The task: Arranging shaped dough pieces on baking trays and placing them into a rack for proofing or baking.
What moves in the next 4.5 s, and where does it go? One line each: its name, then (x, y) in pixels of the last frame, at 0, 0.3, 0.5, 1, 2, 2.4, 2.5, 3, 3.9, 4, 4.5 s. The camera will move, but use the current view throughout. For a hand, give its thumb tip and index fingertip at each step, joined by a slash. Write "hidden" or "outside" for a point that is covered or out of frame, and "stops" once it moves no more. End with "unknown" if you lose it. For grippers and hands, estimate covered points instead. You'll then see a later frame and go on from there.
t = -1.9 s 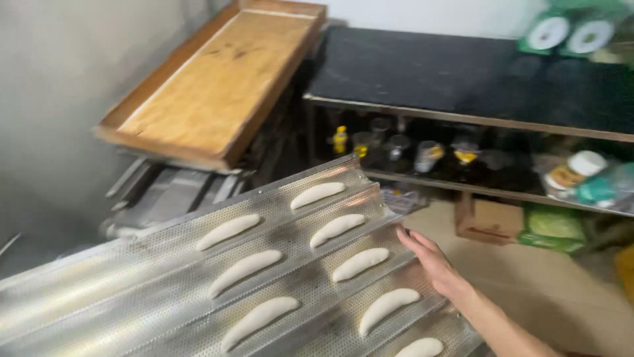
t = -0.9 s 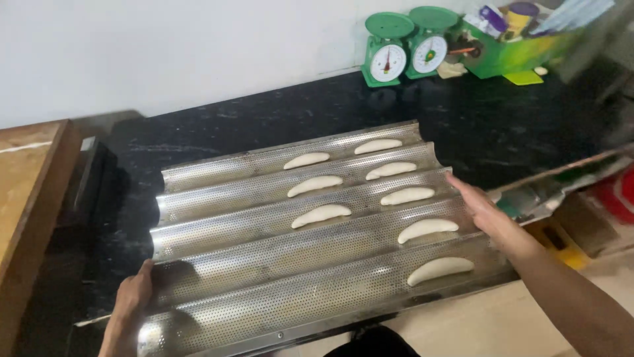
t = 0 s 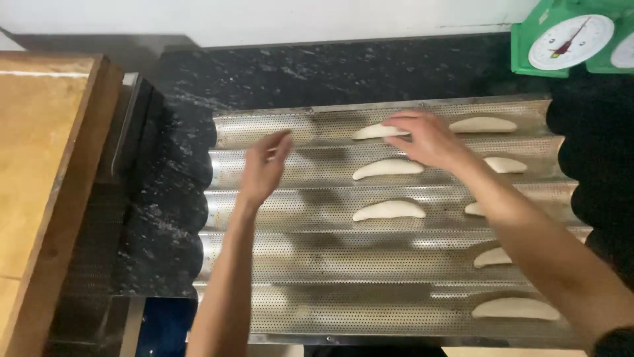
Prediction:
shaped white dough piece: (387, 168) (387, 168) (387, 168) (387, 168) (389, 159) (391, 149) (389, 156) (386, 163) stops
left hand: (289, 138)/(288, 132) (378, 102)/(379, 115) (397, 123)/(388, 119) (377, 114)/(368, 112) (379, 149)/(381, 164) (385, 149)/(382, 140) (379, 153)/(375, 147) (365, 176)/(352, 171) (385, 207)/(383, 194) (379, 209)/(378, 199) (358, 212)/(346, 203)
right hand: (389, 138)/(385, 125) (374, 133)/(371, 124) (395, 132)/(392, 122) (408, 119)/(407, 111) (380, 169)/(372, 155) (404, 160)/(396, 143) (411, 161)/(403, 148) (398, 188)/(393, 181) (419, 209)/(409, 195) (419, 212)/(409, 200) (425, 210)/(422, 198)

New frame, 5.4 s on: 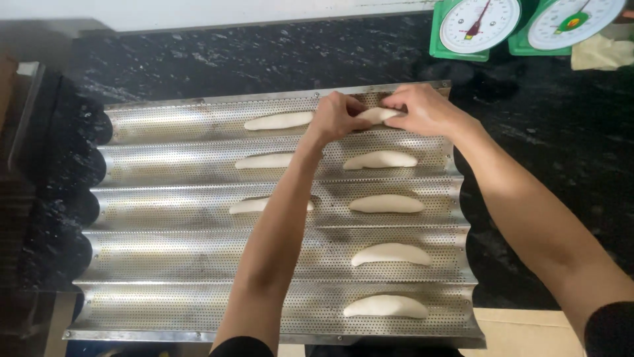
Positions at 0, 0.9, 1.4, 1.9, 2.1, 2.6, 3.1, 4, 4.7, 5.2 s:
shaped white dough piece: (380, 160) (380, 160) (379, 152) (394, 146) (395, 151) stops
shaped white dough piece: (390, 254) (390, 254) (390, 254) (390, 254) (390, 254) (390, 254) (390, 254) (390, 254) (393, 250) (402, 250)
left hand: (376, 122)/(370, 109) (357, 112)/(343, 105) (374, 141)/(374, 156) (384, 149)/(383, 136) (375, 151)/(373, 142) (358, 156)/(344, 148) (384, 201)/(377, 199) (355, 203)/(357, 196) (392, 261)/(385, 248) (376, 253)/(372, 243)
right hand: (385, 125)/(383, 108) (426, 109)/(426, 94) (372, 164)/(368, 141) (414, 151)/(409, 137) (426, 156)/(422, 143) (426, 162)/(423, 150) (396, 211)/(391, 189) (440, 202)/(437, 191) (400, 269)/(398, 243) (430, 259)/(425, 241)

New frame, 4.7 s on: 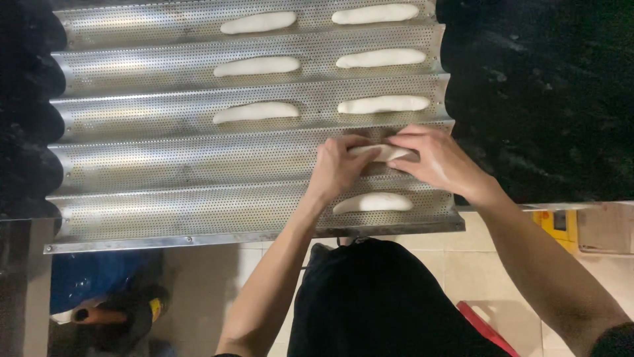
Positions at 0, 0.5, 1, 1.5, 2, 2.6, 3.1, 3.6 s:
shaped white dough piece: (381, 153) (392, 150) (386, 153) (388, 172) stops
shaped white dough piece: (373, 203) (373, 203) (373, 203) (388, 204) (390, 204) (391, 215) (394, 256) (394, 256)
left hand: (383, 153)/(375, 147) (366, 151)/(362, 145) (351, 163)/(334, 153) (383, 201)/(372, 199) (373, 204)/(370, 193) (344, 207)/(326, 199) (196, 237)/(221, 243) (166, 208)/(168, 227)
right hand: (389, 164)/(387, 142) (417, 155)/(413, 139) (417, 166)/(415, 152) (391, 216)/(385, 193) (419, 203)/(416, 184) (438, 193)/(438, 177) (452, 60)/(451, 75) (445, 93)/(440, 101)

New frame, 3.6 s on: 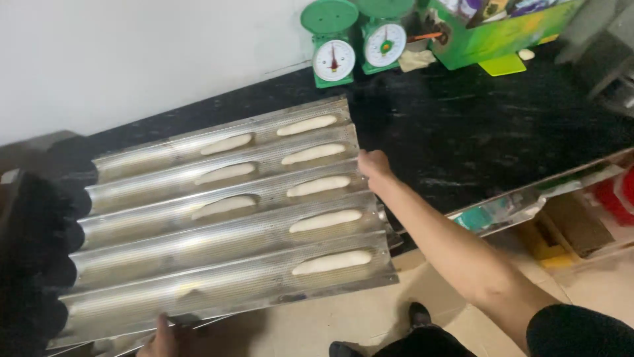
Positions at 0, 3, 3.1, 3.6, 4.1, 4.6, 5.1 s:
perforated metal baguette tray: (223, 210) (437, 162) (437, 162) hidden hidden hidden hidden
shaped white dough piece: hidden (113, 191) (113, 191) (113, 191) (97, 196) (98, 180) (101, 185)
left hand: (165, 313)/(170, 336) (380, 220)/(387, 223) (295, 226)/(308, 223) (60, 213)/(76, 212) (69, 182)/(81, 187) (69, 179)/(84, 177) (72, 188)/(86, 185)

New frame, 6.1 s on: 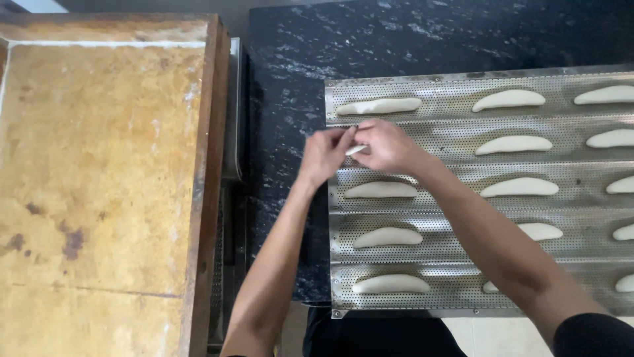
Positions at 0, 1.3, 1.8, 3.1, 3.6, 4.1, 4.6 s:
shaped white dough piece: (358, 150) (381, 146) stops
left hand: (358, 129)/(357, 132) (348, 154)/(346, 147) (378, 193)/(376, 182) (387, 237)/(383, 230) (381, 245)/(376, 226) (358, 239)/(352, 228) (357, 262)/(350, 253)
right hand: (352, 153)/(351, 147) (383, 174)/(381, 169) (386, 200)/(387, 187) (384, 253)/(383, 236) (400, 245)/(397, 228) (423, 245)/(422, 232) (393, 287)/(388, 275)

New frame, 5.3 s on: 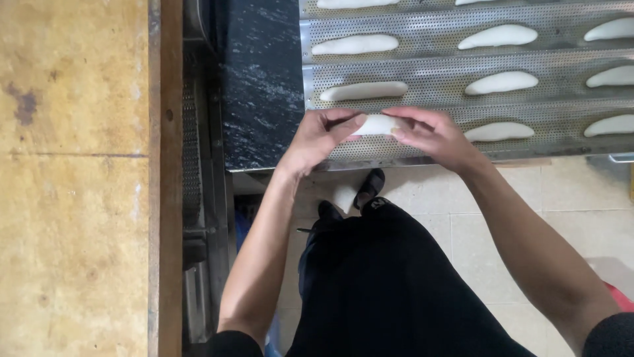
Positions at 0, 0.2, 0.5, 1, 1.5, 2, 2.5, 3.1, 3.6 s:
shaped white dough piece: (376, 124) (371, 135) (370, 135) (389, 113) stops
left hand: (370, 123)/(369, 114) (350, 136)/(346, 125) (340, 142)/(320, 133) outside/(438, 4) outside outside outside outside outside
right hand: (390, 139)/(385, 118) (392, 140)/(391, 126) (403, 139)/(404, 126) outside outside outside outside outside outside

